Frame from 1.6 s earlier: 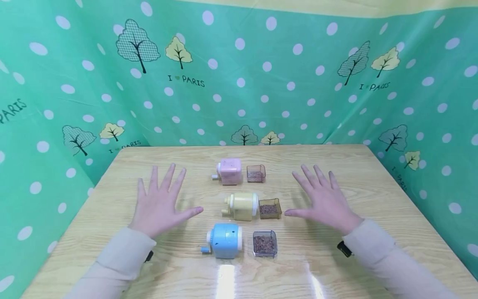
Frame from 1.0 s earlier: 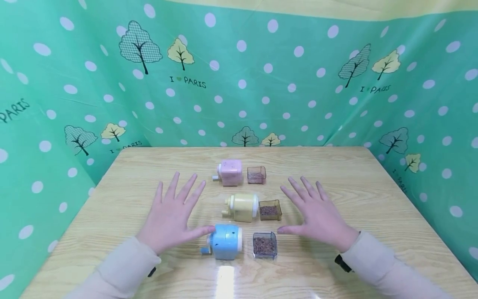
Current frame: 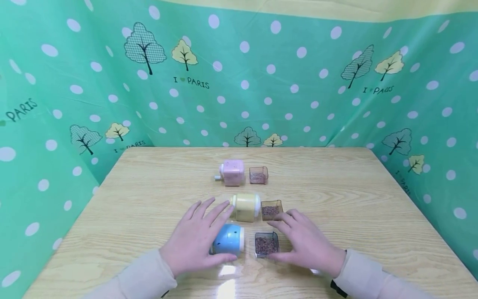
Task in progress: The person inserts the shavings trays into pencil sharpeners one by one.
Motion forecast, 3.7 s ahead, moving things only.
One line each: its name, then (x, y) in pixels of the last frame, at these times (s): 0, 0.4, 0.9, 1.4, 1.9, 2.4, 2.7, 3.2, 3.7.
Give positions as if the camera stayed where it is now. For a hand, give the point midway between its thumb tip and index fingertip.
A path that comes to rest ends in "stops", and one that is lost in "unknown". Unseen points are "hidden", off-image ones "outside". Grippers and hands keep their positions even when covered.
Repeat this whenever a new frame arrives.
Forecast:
clear gray shavings tray: (267, 244) (267, 244) (267, 244) (267, 245) (261, 245) (254, 246) (253, 246) stops
left hand: (231, 232) (234, 237) (237, 239) (238, 239) (236, 242) (236, 243) unknown
right hand: (265, 240) (265, 245) (267, 248) (268, 248) (263, 248) (256, 249) (254, 248) (251, 248) (249, 247)

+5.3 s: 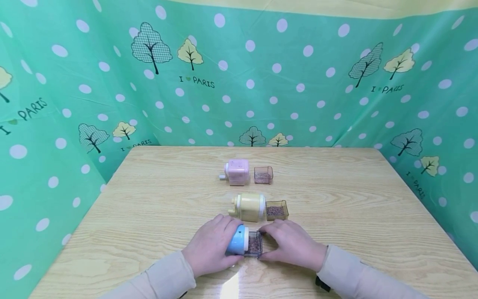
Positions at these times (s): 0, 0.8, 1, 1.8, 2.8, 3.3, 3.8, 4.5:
right hand: (257, 246) (251, 246) (250, 247) (245, 247) (242, 251) (242, 251) (241, 249) (249, 231)

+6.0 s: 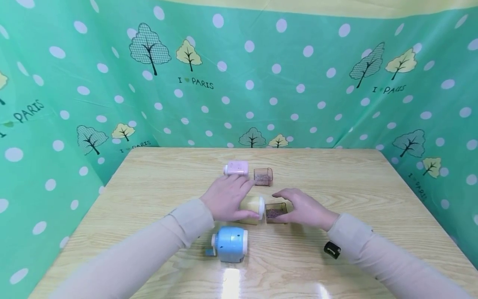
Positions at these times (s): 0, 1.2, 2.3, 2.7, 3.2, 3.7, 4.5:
clear amber shavings tray: (276, 213) (276, 213) (270, 215) (268, 214) stops
left hand: (255, 199) (257, 209) (253, 213) stops
right hand: (271, 208) (280, 214) (273, 217) (270, 216) stops

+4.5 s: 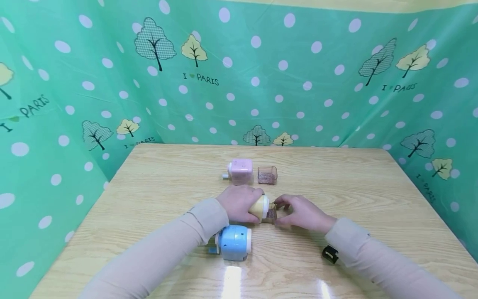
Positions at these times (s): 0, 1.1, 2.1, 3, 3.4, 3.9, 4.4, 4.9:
left hand: (258, 213) (258, 213) (259, 214) (259, 213) (260, 211) (259, 206) (256, 190) (249, 171)
right hand: (272, 214) (268, 215) (262, 216) (262, 213) (266, 197) (271, 176) stops

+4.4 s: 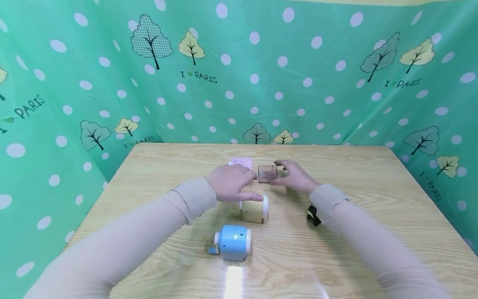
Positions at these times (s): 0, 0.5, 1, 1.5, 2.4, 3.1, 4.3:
clear pink shavings tray: (267, 174) (268, 174) (268, 174) (268, 174) (267, 174) (258, 175) (255, 176)
left hand: (255, 190) (248, 170) (244, 166) (243, 174) stops
right hand: (270, 172) (269, 173) (270, 174) (270, 174) (269, 174) (261, 175) (257, 175)

